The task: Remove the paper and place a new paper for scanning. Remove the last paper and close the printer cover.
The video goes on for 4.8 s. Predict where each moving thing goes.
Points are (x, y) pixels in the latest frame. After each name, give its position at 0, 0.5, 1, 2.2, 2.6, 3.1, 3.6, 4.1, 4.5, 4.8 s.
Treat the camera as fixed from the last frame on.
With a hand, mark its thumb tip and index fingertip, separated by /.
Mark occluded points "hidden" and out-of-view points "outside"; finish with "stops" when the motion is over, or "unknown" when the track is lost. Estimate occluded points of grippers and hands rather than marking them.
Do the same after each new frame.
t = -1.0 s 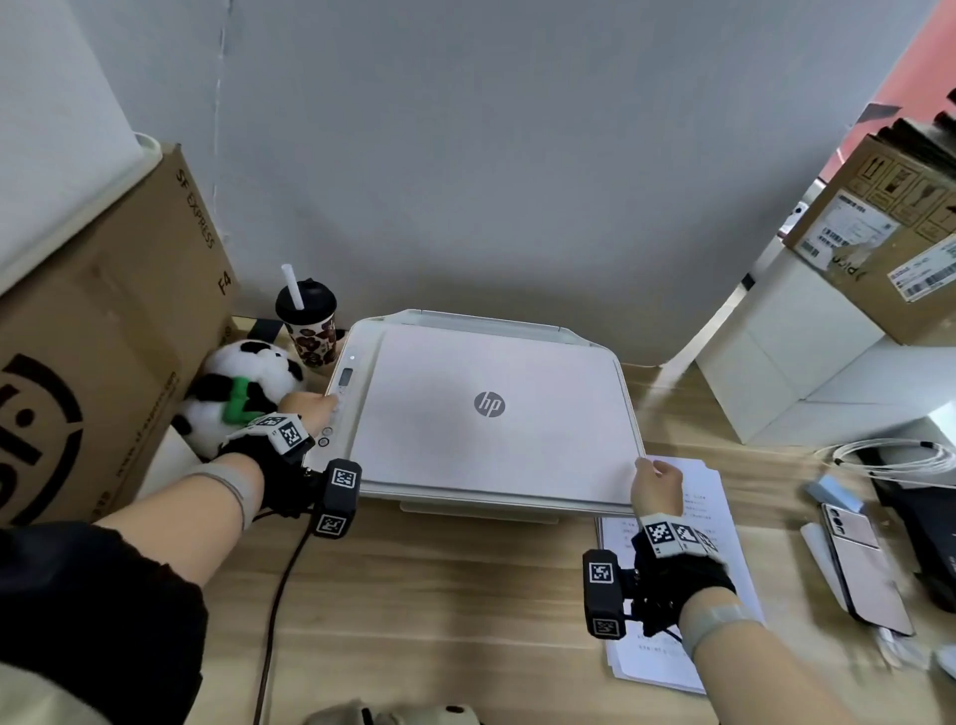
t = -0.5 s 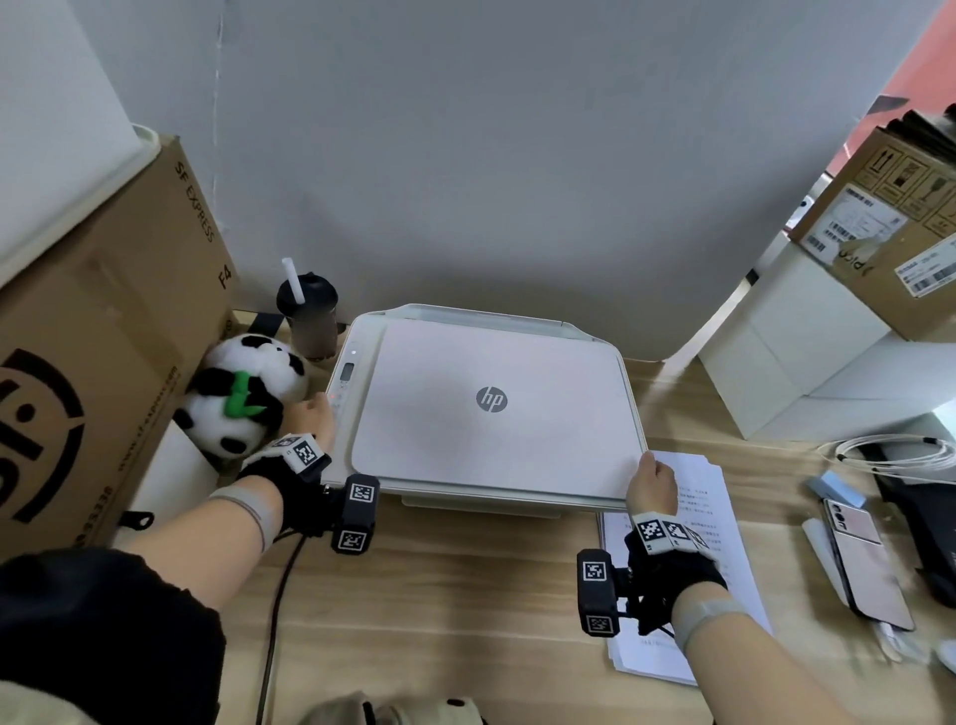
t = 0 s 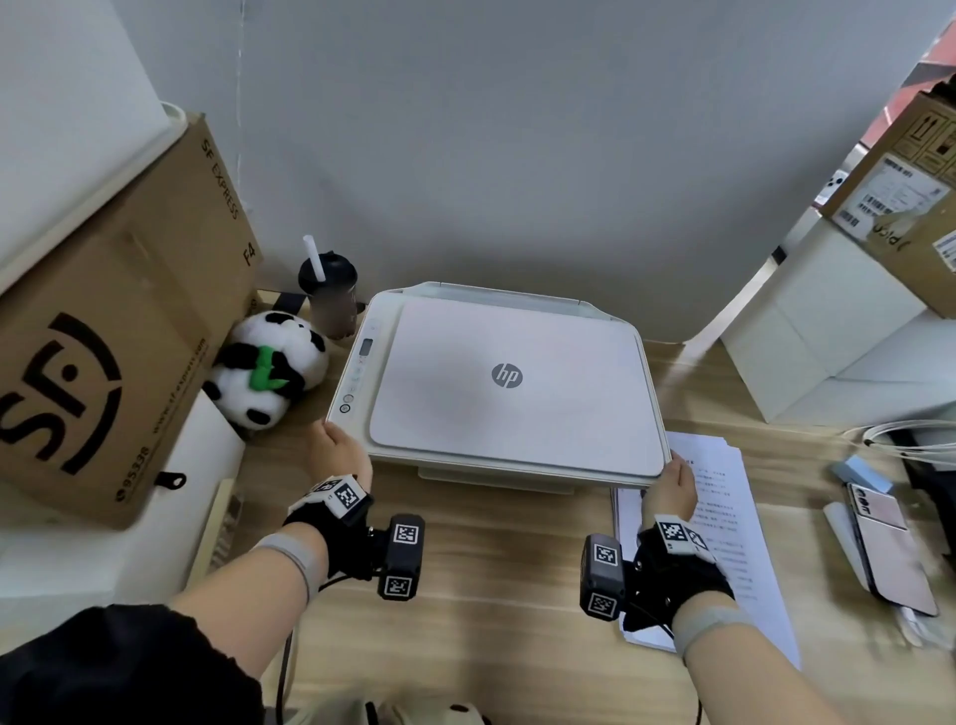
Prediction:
white HP printer cover: (509, 381) (509, 381) (509, 381) (509, 381) (509, 381) (509, 381) (511, 379) (527, 303) (539, 227) (538, 215)
left hand: (321, 424)/(324, 426) (324, 432)/(321, 432) (325, 430)/(321, 429) (326, 430)/(320, 428) (327, 430)/(319, 429) (332, 419)/(324, 394) (380, 385)/(359, 370) (381, 259)/(383, 269) (402, 196)/(415, 164) (422, 279)/(422, 276)
right hand: (677, 463)/(664, 449) (670, 472)/(668, 450) (673, 475)/(669, 452) (671, 474)/(668, 452) (673, 475)/(668, 455) (669, 481)/(666, 450) (677, 461)/(659, 445) (666, 411)/(647, 402) (628, 366)/(617, 360) (626, 368)/(612, 363)

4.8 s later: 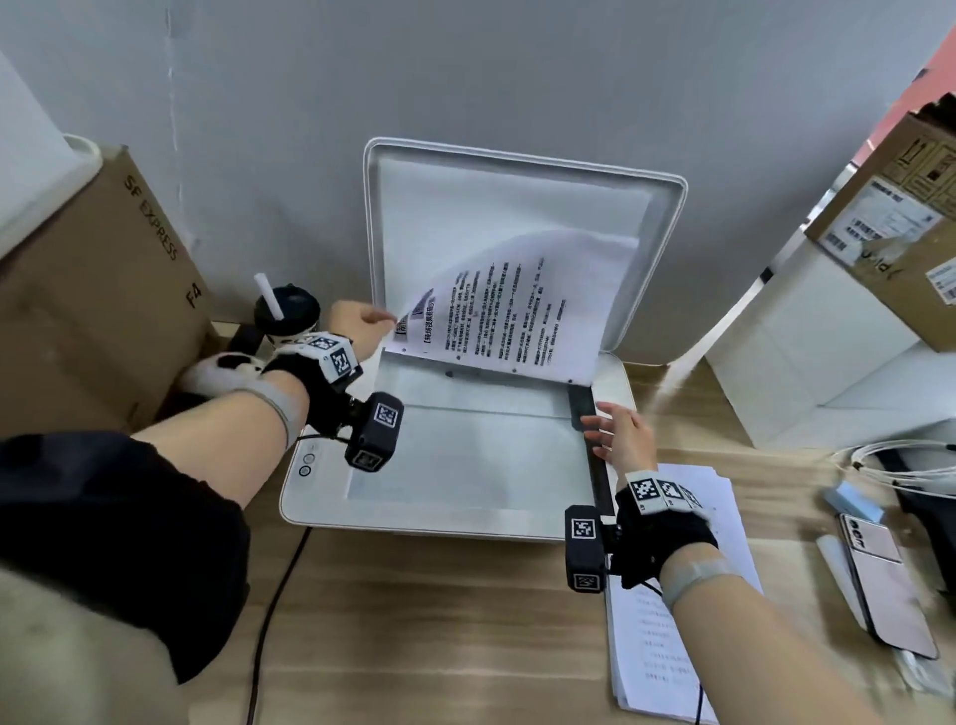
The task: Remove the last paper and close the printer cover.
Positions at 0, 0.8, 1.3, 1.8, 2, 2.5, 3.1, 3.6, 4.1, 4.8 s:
white HP printer cover: (515, 254) (515, 254) (515, 254) (515, 254) (515, 254) (515, 254) (515, 254) (516, 250) (518, 271) (501, 395)
printed paper sheet: (511, 306) (505, 365) (496, 410) (666, 387) (769, 476) (702, 588) (683, 608) stops
left hand: (389, 321)/(390, 316) (410, 381)/(392, 376) (366, 406)/(367, 399) (393, 390)/(412, 390) (425, 402)/(449, 396) (461, 415)/(484, 412) (437, 377)/(455, 372) (383, 274)/(361, 239) (342, 245)/(362, 230) (314, 389)/(335, 379)
right hand: (612, 410)/(597, 406) (597, 413)/(614, 405) (596, 437)/(588, 440) (704, 504)/(711, 521) (725, 578)/(734, 595) (700, 694)/(693, 691) (691, 477)/(681, 469) (625, 331)/(619, 321) (658, 322)/(658, 311) (710, 439)/(678, 437)

